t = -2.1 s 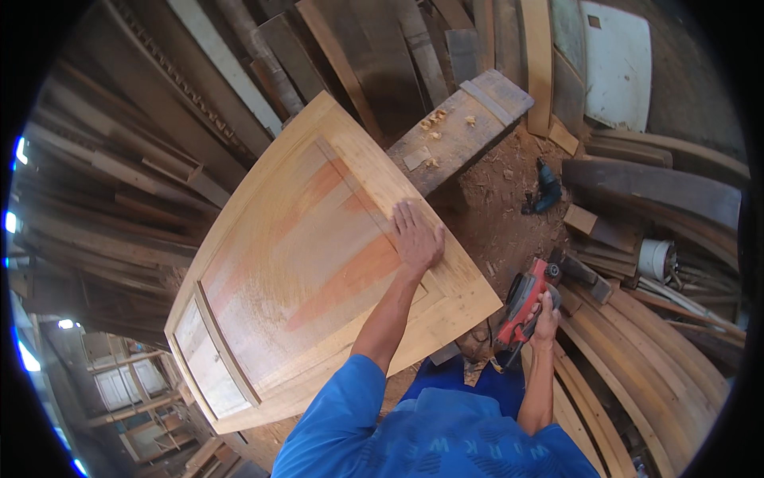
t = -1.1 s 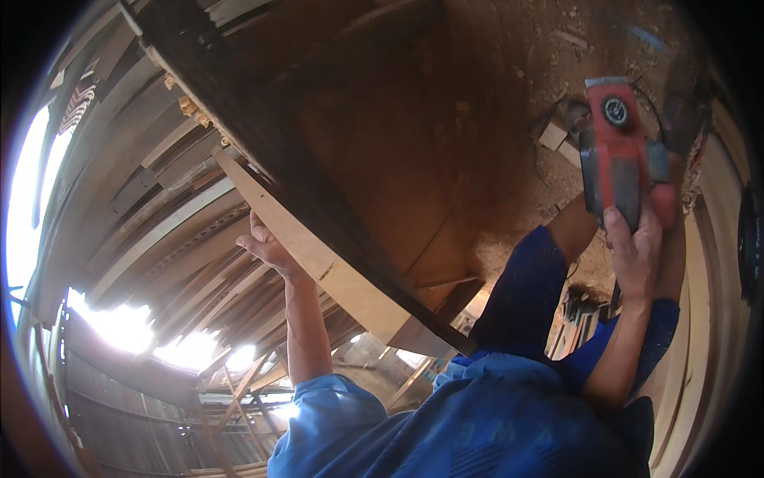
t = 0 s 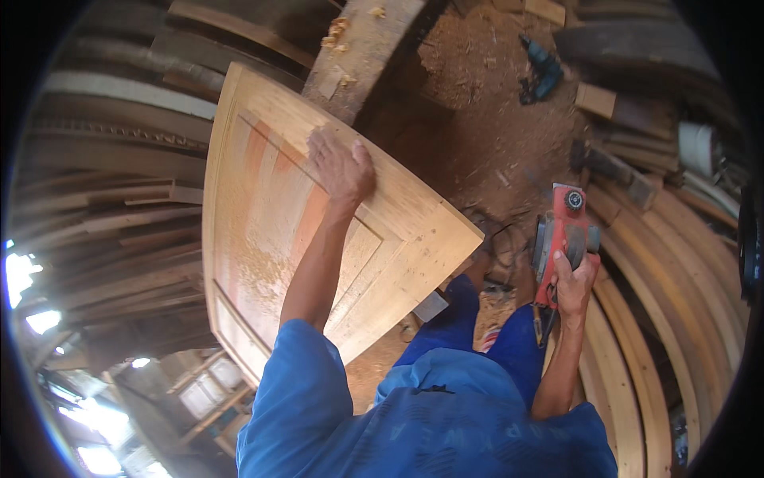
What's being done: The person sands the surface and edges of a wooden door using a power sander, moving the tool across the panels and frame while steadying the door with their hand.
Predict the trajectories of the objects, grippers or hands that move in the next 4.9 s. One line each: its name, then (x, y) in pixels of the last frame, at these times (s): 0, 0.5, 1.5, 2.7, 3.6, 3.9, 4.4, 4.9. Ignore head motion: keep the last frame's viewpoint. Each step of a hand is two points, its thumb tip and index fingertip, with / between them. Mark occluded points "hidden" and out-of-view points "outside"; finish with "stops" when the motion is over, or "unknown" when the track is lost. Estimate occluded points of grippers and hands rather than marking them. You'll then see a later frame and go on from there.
red electric hand planer: (566, 241) (518, 225) (425, 274) (446, 247) (374, 317) (355, 336) (333, 358) (319, 372)
left hand: (355, 143)/(320, 127) (492, 277)/(463, 235) (542, 249)/(523, 247) (556, 255)/(544, 241) (536, 276)/(529, 275) (531, 283)/(530, 284) (509, 301)/(510, 302) (476, 309)/(479, 308)
right hand: (554, 252)/(560, 244) (541, 245)/(551, 219) (447, 288)/(440, 250) (481, 258)/(469, 219) (384, 333)/(392, 295) (360, 351)/(373, 317) (333, 372)/(341, 344) (316, 382)/(322, 361)

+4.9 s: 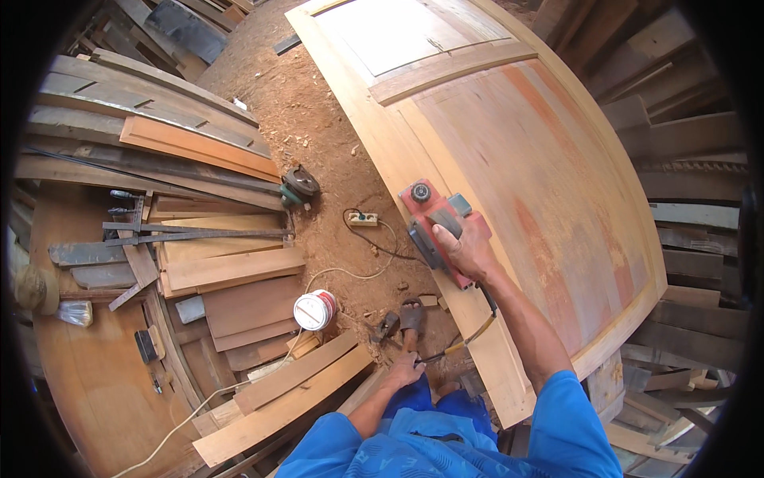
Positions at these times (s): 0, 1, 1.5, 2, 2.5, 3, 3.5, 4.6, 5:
red electric hand planer: (438, 225) (401, 158) (380, 125) (355, 82) (405, 163) (466, 305) (393, 150) (342, 67) (339, 60)
left hand: (424, 364)/(418, 360) (402, 316)/(395, 316) (403, 297)/(396, 298) (400, 265)/(392, 265) (391, 299)/(386, 297) (411, 350)/(412, 343) (378, 282)/(376, 280) (350, 205)/(348, 208) (352, 189)/(347, 195)
right hand: (435, 229)/(444, 225) (395, 150)/(410, 156) (372, 117)/(390, 129) (346, 67)/(357, 80) (410, 166)/(410, 167) (465, 326)/(469, 315) (396, 151)/(409, 165) (338, 57)/(350, 69) (329, 51)/(344, 63)

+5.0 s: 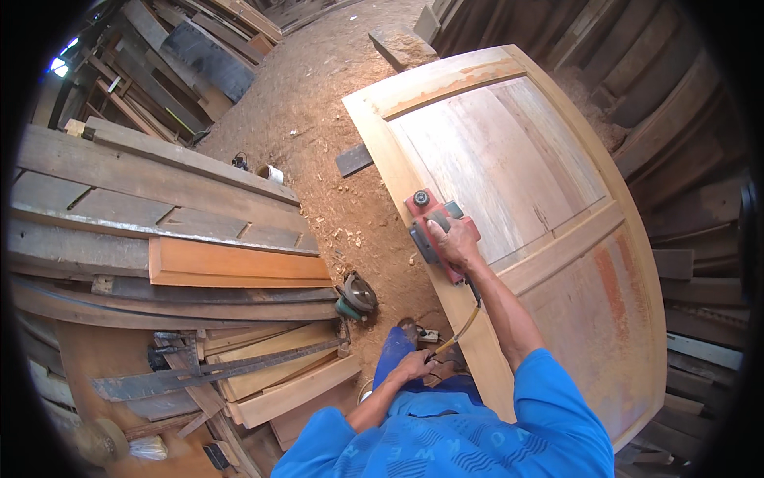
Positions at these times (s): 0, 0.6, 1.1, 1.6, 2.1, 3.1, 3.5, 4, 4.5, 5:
red electric hand planer: (437, 229) (412, 181) (393, 143) (375, 113) (360, 89) (523, 253) (546, 367) (506, 398) (493, 406) (452, 303)
left hand: (436, 362)/(428, 361) (419, 317)/(411, 321) (403, 281)/(397, 286) (424, 253)/(412, 264) (440, 258)/(424, 258) (427, 267)/(426, 253) (466, 317)/(477, 292) (436, 321)/(429, 298) (415, 372)/(410, 365) (400, 355)/(396, 352)
right hand: (429, 223)/(439, 225) (403, 178)/(419, 188) (385, 136)/(402, 154) (366, 104)/(381, 117) (354, 76)/(363, 84) (546, 254)/(534, 258) (551, 373)/(544, 371) (507, 422)/(505, 409) (489, 431)/(494, 420) (447, 316)/(458, 315)

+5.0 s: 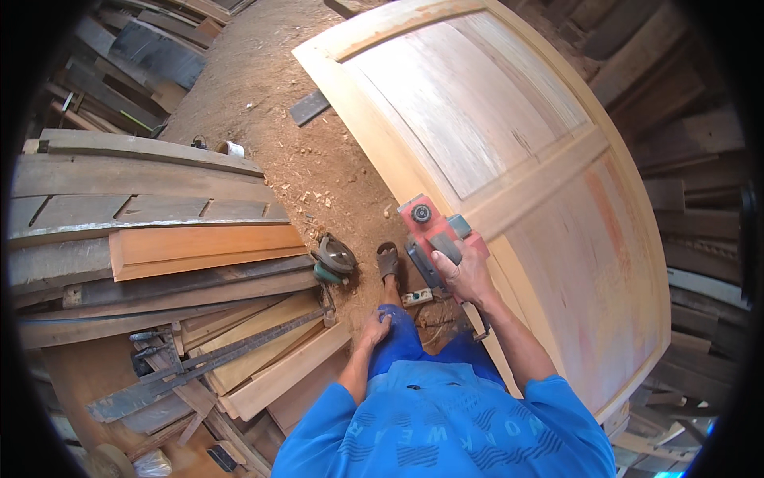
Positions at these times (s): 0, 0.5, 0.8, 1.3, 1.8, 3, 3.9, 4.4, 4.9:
red electric hand planer: (437, 243) (365, 134) (327, 88) (295, 57) (345, 65) (367, 65) (344, 80) (308, 39) (332, 90)
left hand: (389, 315)/(383, 313) (370, 222)/(372, 224) (358, 191)/(363, 190) (331, 233)/(332, 237) (300, 191)/(288, 188) (331, 59)/(331, 66) (280, 134)/(286, 138) (296, 166)/(298, 173) (303, 185)/(302, 188)
right hand: (433, 257)/(445, 257) (353, 135)/(373, 148) (316, 82)/(335, 96) (285, 41)/(301, 50) (354, 46)/(355, 64) (370, 57)/(375, 80) (338, 83)/(352, 93) (301, 32)/(318, 42) (324, 93)/(340, 102)

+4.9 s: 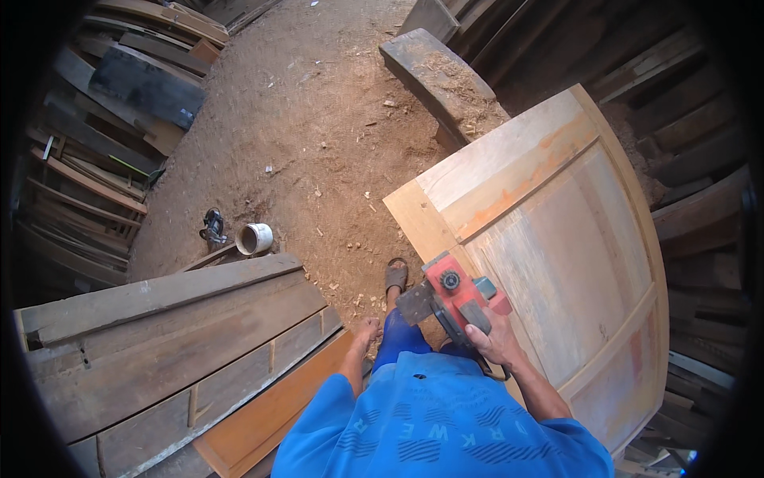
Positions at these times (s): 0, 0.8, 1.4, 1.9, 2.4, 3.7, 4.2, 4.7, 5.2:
red electric hand planer: (463, 304) (476, 301) (415, 187) (510, 280) (502, 331) (484, 213) (538, 166) (574, 142) (592, 131)
left hand: (376, 320)/(377, 325) (362, 304)/(364, 308) (358, 276)/(358, 284) (429, 193)/(422, 186) (421, 184)/(419, 182) (417, 188)/(412, 202) (413, 192)/(405, 205) (404, 199)/(395, 210) (404, 193)/(394, 205)
right hand: (464, 325)/(471, 317) (478, 323)/(483, 309) (419, 191)/(427, 191) (536, 295)/(520, 290) (517, 346)/(502, 336) (493, 212)/(480, 221) (555, 158)/(534, 176) (593, 131)/(579, 145) (609, 118)/(596, 129)

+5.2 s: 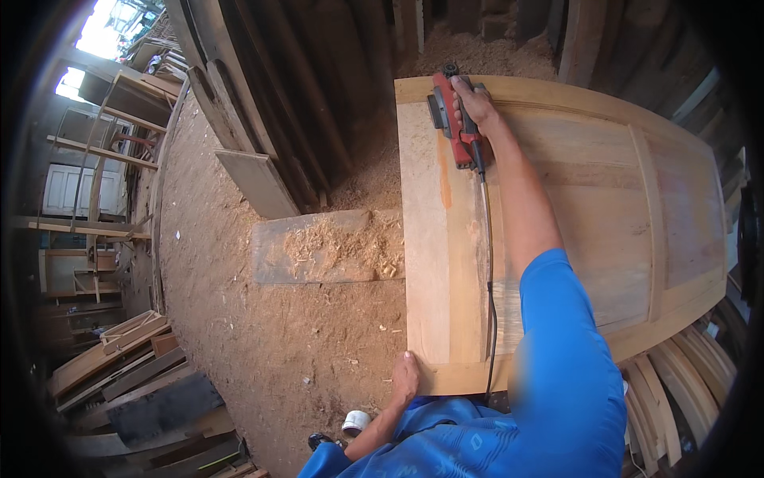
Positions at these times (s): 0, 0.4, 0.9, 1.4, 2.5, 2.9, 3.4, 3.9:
red electric hand planer: (455, 114) (465, 218) (457, 388) (441, 316) (427, 106) (437, 180) (433, 353) (428, 352)
left hand: (407, 353)/(411, 361) (408, 344)/(415, 343) (398, 333)/(428, 342) (401, 314)/(426, 317) (412, 338)/(414, 345) (411, 328)/(420, 332) (389, 337)/(420, 350) (396, 339)/(421, 351)
right hand: (451, 80)/(454, 104) (467, 190)/(467, 215) (450, 404)/(452, 390) (444, 318)/(447, 317) (420, 75)/(429, 101) (429, 150)/(433, 176) (437, 354)/(434, 359) (426, 359)/(430, 358)

